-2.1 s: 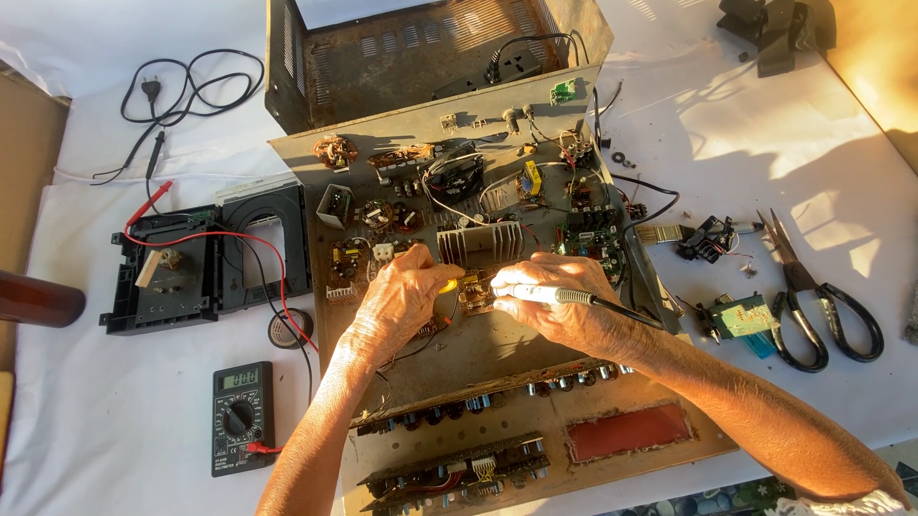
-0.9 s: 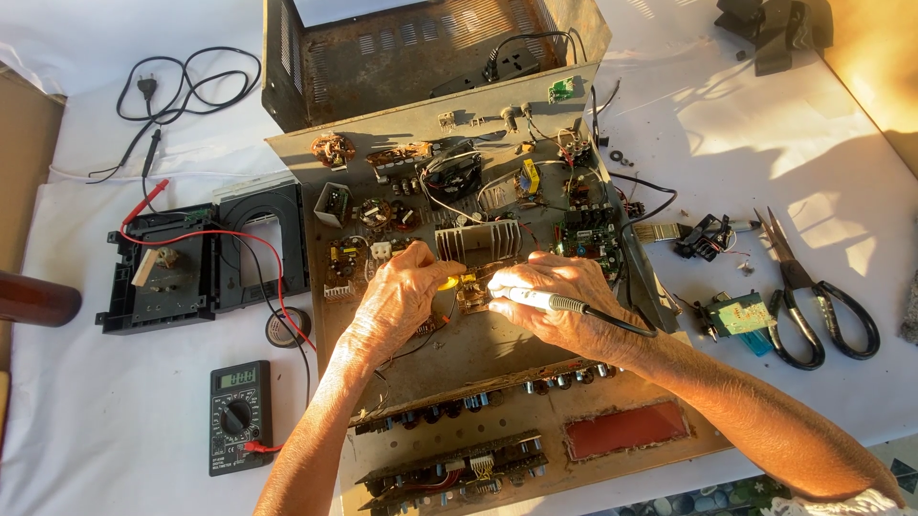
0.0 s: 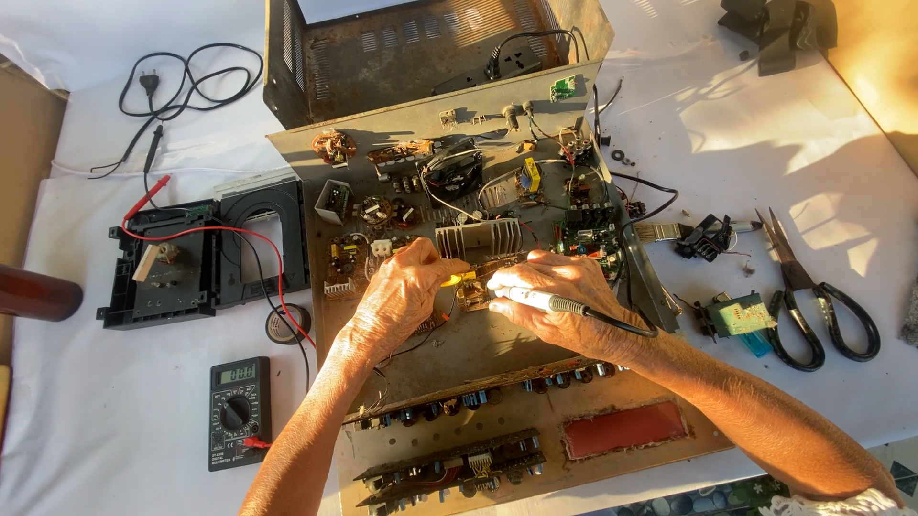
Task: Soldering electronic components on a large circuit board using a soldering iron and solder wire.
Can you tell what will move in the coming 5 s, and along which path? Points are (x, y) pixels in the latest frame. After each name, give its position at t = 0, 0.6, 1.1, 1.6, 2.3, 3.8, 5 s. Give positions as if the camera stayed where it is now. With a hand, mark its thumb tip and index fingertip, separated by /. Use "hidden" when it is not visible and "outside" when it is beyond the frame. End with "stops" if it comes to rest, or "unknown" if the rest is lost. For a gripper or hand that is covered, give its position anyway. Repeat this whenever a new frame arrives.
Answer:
small yellow-handled tool: (455, 280) (458, 277) (459, 275) (454, 277) (454, 277) (466, 263) (465, 262)
left hand: (449, 273)/(464, 269) (445, 264)/(462, 257) (452, 273)/(464, 263) (446, 272)/(461, 263) (447, 272)/(462, 262) (457, 276)/(486, 276) (456, 278)/(482, 277)

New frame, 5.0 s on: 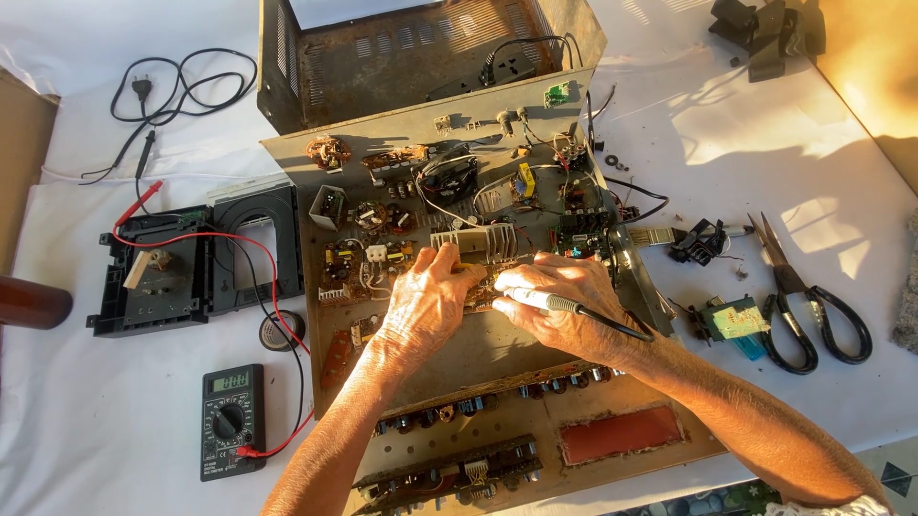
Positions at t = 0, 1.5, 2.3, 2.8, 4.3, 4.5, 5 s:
white soldering iron with black cord: (534, 298) (526, 302) (525, 305) (528, 306) (525, 316) (527, 315) (529, 305)
left hand: (453, 282)/(478, 281) (459, 278)/(473, 289) (460, 279)/(471, 288) (462, 280)/(472, 290) (460, 289)/(467, 300) (464, 291)/(469, 297) (469, 294)/(471, 295)
right hand: (498, 295)/(500, 285) (503, 304)/(500, 289) (501, 306)/(499, 290) (501, 307)/(498, 290) (499, 312)/(503, 300) (501, 318)/(508, 302) (500, 306)/(506, 295)

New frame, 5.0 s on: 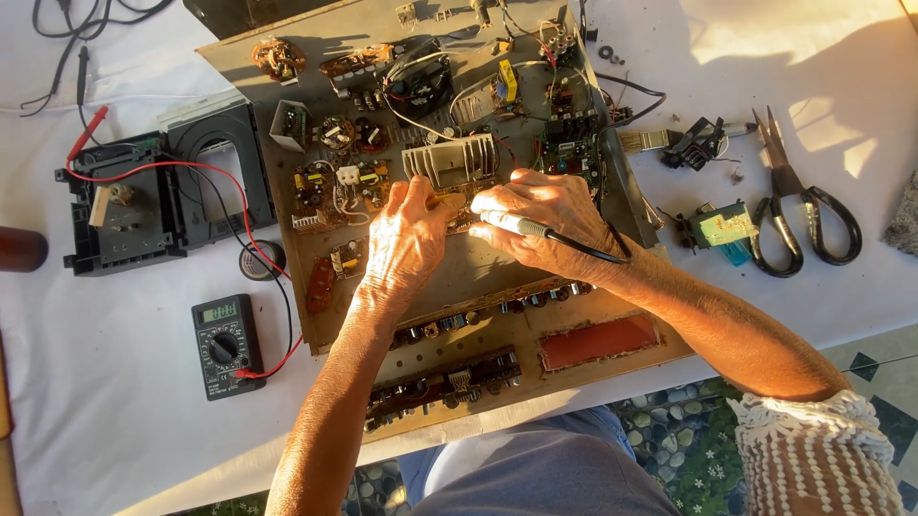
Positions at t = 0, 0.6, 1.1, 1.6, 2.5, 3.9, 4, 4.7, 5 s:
white soldering iron with black cord: (508, 221) (507, 223) (507, 223) (500, 222) (480, 161) stops
left hand: (448, 212)/(451, 213) (466, 206)/(448, 213) (463, 203)/(447, 202) (458, 207)/(449, 211) (440, 212)/(450, 209) (442, 219)/(448, 219) (446, 211)/(446, 219) (457, 206)/(448, 227) (458, 208)/(449, 218)
right hand: (477, 223)/(484, 210) (474, 222)/(476, 210) (472, 221)/(474, 207) (473, 222)/(475, 209) (454, 187)/(466, 174) stops

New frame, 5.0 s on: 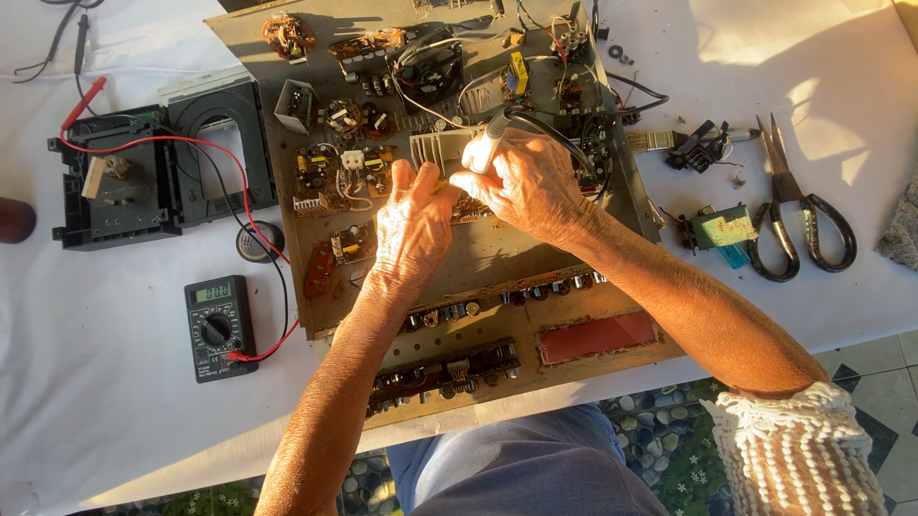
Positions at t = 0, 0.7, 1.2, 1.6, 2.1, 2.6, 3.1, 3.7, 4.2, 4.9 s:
white soldering iron with black cord: (486, 149) (487, 159) (487, 159) (486, 163) (487, 164) (485, 159) (483, 154) (487, 155) (481, 156) (492, 167)
left hand: (464, 197)/(453, 208) (478, 218)/(454, 195) (463, 196)/(457, 205) (452, 189)/(454, 206) (448, 187)/(452, 215) (454, 189)/(453, 210) (446, 182)/(434, 186) (423, 167)/(413, 161) (452, 193)/(449, 210) (435, 180)/(416, 161)
right hand: (462, 177)/(474, 164) (460, 177)/(473, 166) (464, 177)/(474, 167) (463, 184)/(473, 174) (464, 187)/(477, 178) (464, 181)/(474, 169) (456, 175)/(467, 161) (460, 178)/(474, 167) (457, 175)/(470, 162) (471, 195)/(460, 152)

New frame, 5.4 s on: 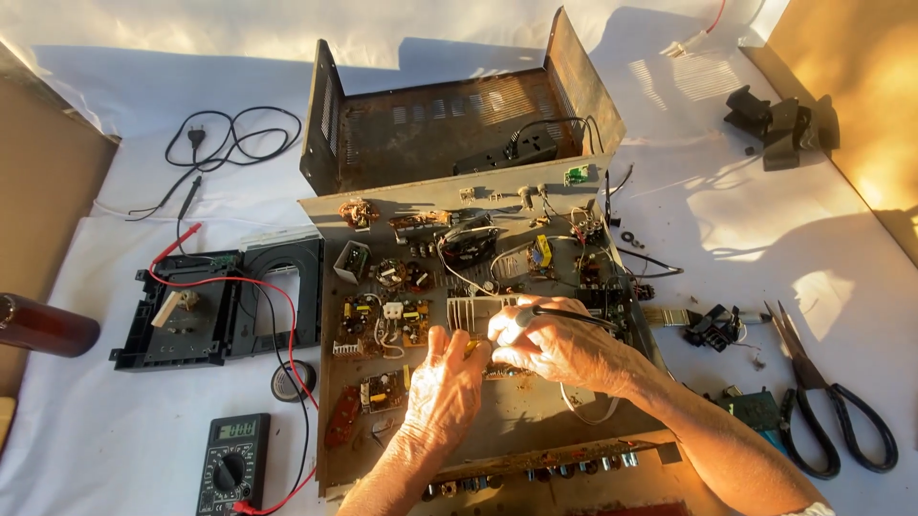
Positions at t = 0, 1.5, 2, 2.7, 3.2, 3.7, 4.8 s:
white soldering iron with black cord: (512, 330) (513, 320) (515, 317) (521, 328) (508, 327) (486, 302) (522, 332)
left hand: (449, 320)/(435, 343) (438, 325)/(466, 329) (453, 330)/(436, 346) (435, 323)/(436, 350) (465, 355)/(493, 322) (460, 357)/(479, 354) (465, 362)/(482, 350)
right hand: (505, 357)/(495, 341) (498, 346)/(498, 340) (497, 340)/(507, 335) (502, 347)/(506, 338) (497, 342)/(510, 337) (483, 324)/(493, 324) (500, 352)/(504, 339)

